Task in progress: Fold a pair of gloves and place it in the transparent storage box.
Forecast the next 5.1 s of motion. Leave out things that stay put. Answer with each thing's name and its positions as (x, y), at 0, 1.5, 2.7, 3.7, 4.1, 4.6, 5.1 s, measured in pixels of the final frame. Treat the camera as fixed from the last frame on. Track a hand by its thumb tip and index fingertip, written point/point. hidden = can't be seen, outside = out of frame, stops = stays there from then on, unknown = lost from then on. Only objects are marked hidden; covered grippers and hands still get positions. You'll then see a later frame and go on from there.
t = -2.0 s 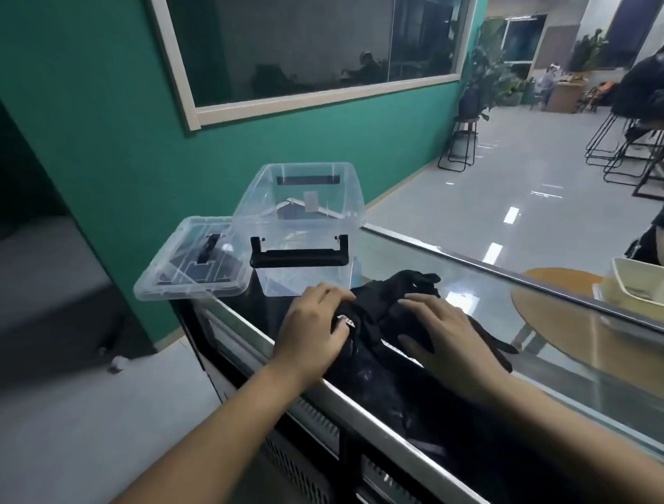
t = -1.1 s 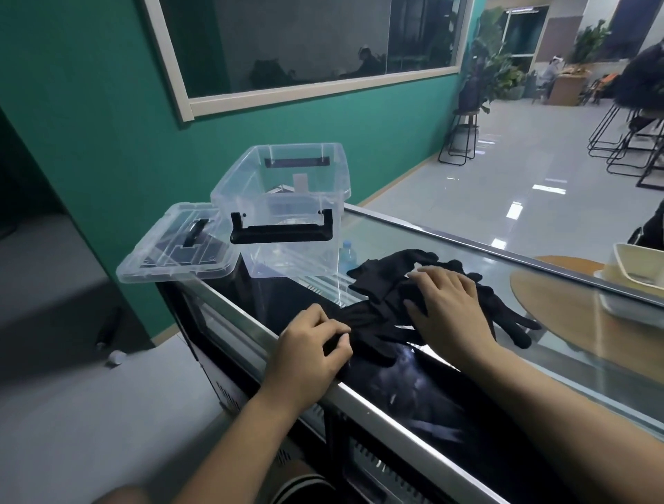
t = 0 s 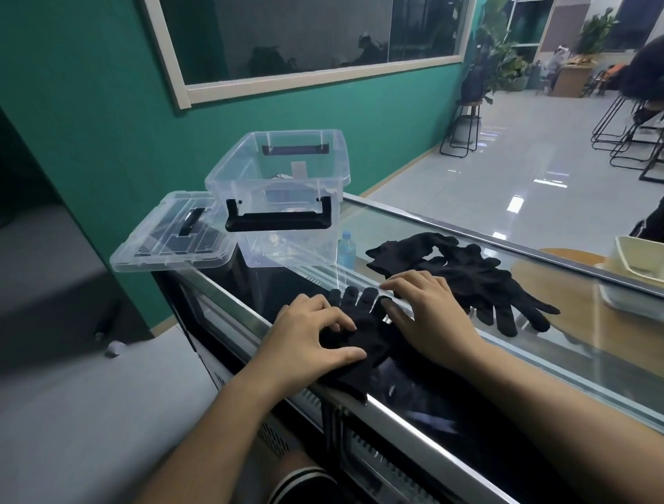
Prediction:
black glove: (357, 338) (366, 349) stops
black glove: (407, 251) (388, 257) (344, 245) (371, 271) (362, 307) (364, 316) (365, 322)
left hand: (365, 350)/(354, 327) (346, 307)/(349, 297) (336, 227)/(333, 196) (356, 298)/(357, 291) (373, 339)/(373, 336) (390, 371)/(381, 363) (377, 352)/(375, 319)
right hand: (385, 302)/(382, 291) (391, 241)/(392, 246) (337, 267)/(328, 302) (389, 225)/(348, 254) (387, 237)/(358, 273) (378, 243)/(357, 273) (376, 245)/(350, 274)

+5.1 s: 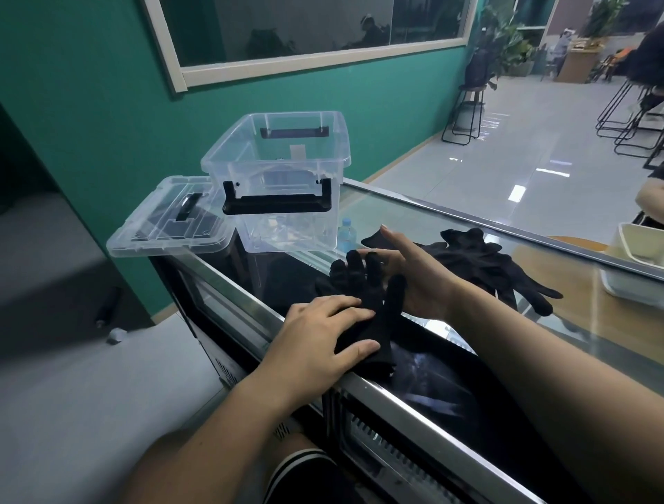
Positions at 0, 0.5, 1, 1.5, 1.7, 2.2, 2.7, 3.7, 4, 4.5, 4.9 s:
black glove: (366, 331) (366, 331) (366, 331) (351, 318) (353, 317) (352, 305) (352, 310) (361, 309) (360, 310) (360, 314) (358, 306)
black glove: (365, 307) (362, 309) (356, 316) (351, 310) (353, 310) (352, 300) (352, 305) (360, 307) (359, 308) (360, 314) (358, 305)
left hand: (377, 337)/(376, 304) (375, 338)/(357, 288) (366, 331)/(355, 284) (359, 368)/(354, 344) (351, 355)/(348, 343) (350, 310)/(349, 308) (343, 318)/(347, 316) (346, 298)/(341, 304) (342, 306)/(349, 303) (359, 332)/(359, 307) (343, 291)/(341, 292)
right hand: (377, 229)/(349, 259) (372, 263)/(368, 243) (379, 319)/(373, 283) (368, 345)/(360, 338) (359, 368)/(352, 340) (368, 317)/(372, 298) (373, 314)/(365, 310) (370, 305)/(371, 297) (373, 308)/(370, 302) (378, 333)/(369, 309) (375, 300)/(372, 286)

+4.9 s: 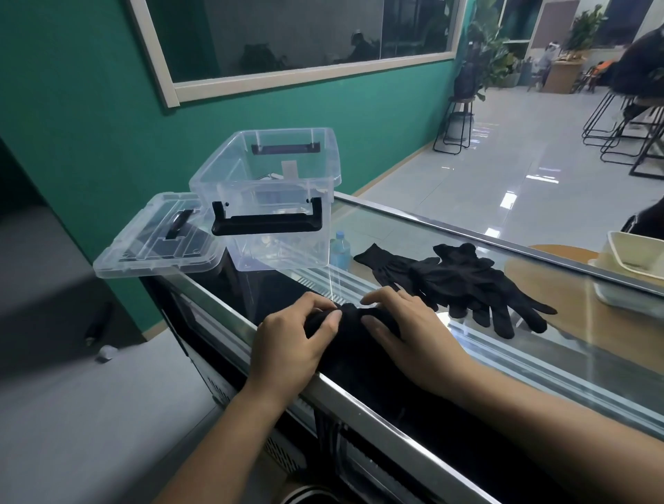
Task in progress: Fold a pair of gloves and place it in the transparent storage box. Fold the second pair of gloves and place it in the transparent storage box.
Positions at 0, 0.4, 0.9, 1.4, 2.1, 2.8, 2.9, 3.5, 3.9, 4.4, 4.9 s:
black glove: (351, 327) (352, 327) (353, 327) (325, 231) (287, 185) (301, 240) stops
black glove: (351, 325) (352, 325) (353, 324) (328, 228) (291, 181) (304, 237) stops
black glove: (395, 268) (395, 268) (395, 268) (395, 268) (395, 268) (395, 268) (395, 268) (395, 268) (387, 289) (375, 303) (375, 313)
black glove: (447, 281) (447, 281) (447, 281) (447, 281) (447, 281) (447, 281) (447, 281) (447, 281) (436, 273) (431, 277) (425, 274)
left hand: (336, 312)/(334, 312) (332, 313)/(338, 309) (339, 339)/(354, 307) (295, 238)/(315, 211) (266, 167)/(279, 148) (366, 241)/(375, 234) (372, 262)/(381, 252) (371, 289)/(374, 272) (366, 302)/(362, 299) (356, 310)/(351, 308) (358, 313)/(370, 306)
right hand: (368, 320)/(365, 305) (373, 318)/(369, 304) (374, 316)/(367, 309) (371, 309)/(363, 300) (372, 307)/(360, 315) (372, 306)/(365, 317) (371, 308)/(366, 317) (419, 294)/(417, 278) (424, 295)/(419, 273) (429, 297)/(427, 278) (425, 280)/(425, 250)

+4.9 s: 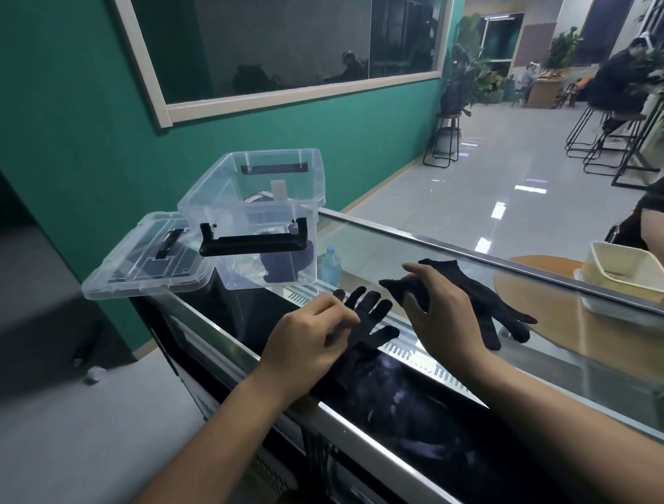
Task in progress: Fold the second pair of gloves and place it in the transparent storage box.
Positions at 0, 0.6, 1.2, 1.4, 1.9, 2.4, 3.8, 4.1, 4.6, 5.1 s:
black glove: (358, 330) (366, 337) (361, 358) stops
black glove: (409, 290) (407, 287) (367, 307) (367, 308) (377, 301) (367, 295) (362, 259) (374, 292) (366, 316) (367, 319)
left hand: (343, 331)/(354, 323) (374, 337)/(365, 302) (357, 316)/(364, 284) (347, 298)/(363, 270) (349, 270)/(359, 266) (352, 264)/(364, 259) (358, 245)/(361, 236) (363, 304)/(370, 293) (360, 357)/(369, 347) (360, 351)/(368, 331)
right hand: (409, 296)/(408, 267) (409, 287)/(408, 265) (380, 300)/(377, 283) (383, 294)/(383, 276) (416, 259)/(411, 279) (386, 275)/(362, 298) (388, 251)/(336, 307) (398, 246)/(348, 283) (394, 258)/(359, 294) (391, 263)/(357, 293)

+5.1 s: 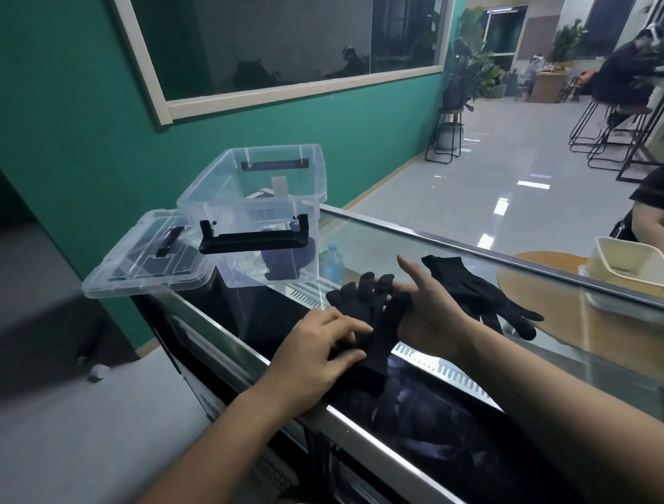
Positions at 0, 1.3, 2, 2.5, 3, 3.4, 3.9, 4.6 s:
black glove: (364, 358) (364, 358) (355, 330) (353, 323) (353, 324) (352, 327) stops
black glove: (369, 317) (370, 338) (360, 328) stops
left hand: (362, 349)/(370, 329) (365, 351)/(376, 315) (357, 367)/(362, 353) (351, 337)/(349, 337) (342, 334)/(336, 322) (357, 353)/(356, 331) (333, 321)/(336, 317) (354, 339)/(355, 317)
right hand: (393, 259)/(359, 291) (405, 329)/(386, 313) (368, 385)/(365, 352) (372, 334)/(373, 338) (378, 334)/(377, 321) (372, 355)/(363, 333) (378, 326)/(374, 303) (373, 326)/(372, 322)

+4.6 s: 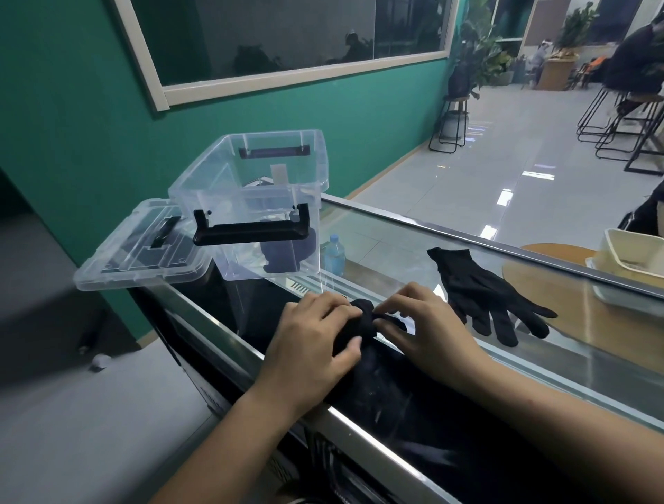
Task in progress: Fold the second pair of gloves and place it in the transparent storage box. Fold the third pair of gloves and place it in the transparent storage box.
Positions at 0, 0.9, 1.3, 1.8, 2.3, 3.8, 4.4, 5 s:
black glove: (359, 326) (315, 212) (268, 155) (270, 248) stops
black glove: (359, 324) (318, 210) (272, 153) (272, 247) stops
black glove: (485, 294) (485, 294) (485, 294) (485, 294) (485, 294) (422, 298) (390, 304) (358, 294)
black glove: (487, 297) (487, 297) (487, 297) (487, 297) (487, 297) (441, 292) (431, 289) (434, 295)
left hand: (356, 336)/(358, 313) (299, 213)/(308, 190) (259, 154)/(269, 140) (265, 183)/(269, 170) (307, 169)/(308, 162) (357, 302)/(361, 287) (353, 304)/(352, 301) (336, 288)/(339, 281)
right hand: (376, 323)/(375, 318) (380, 327)/(378, 303) (377, 325)/(375, 310) (377, 324)/(375, 313) (376, 322)/(376, 313) (390, 319)/(389, 287) (409, 291)/(413, 295) (409, 303)/(414, 303)

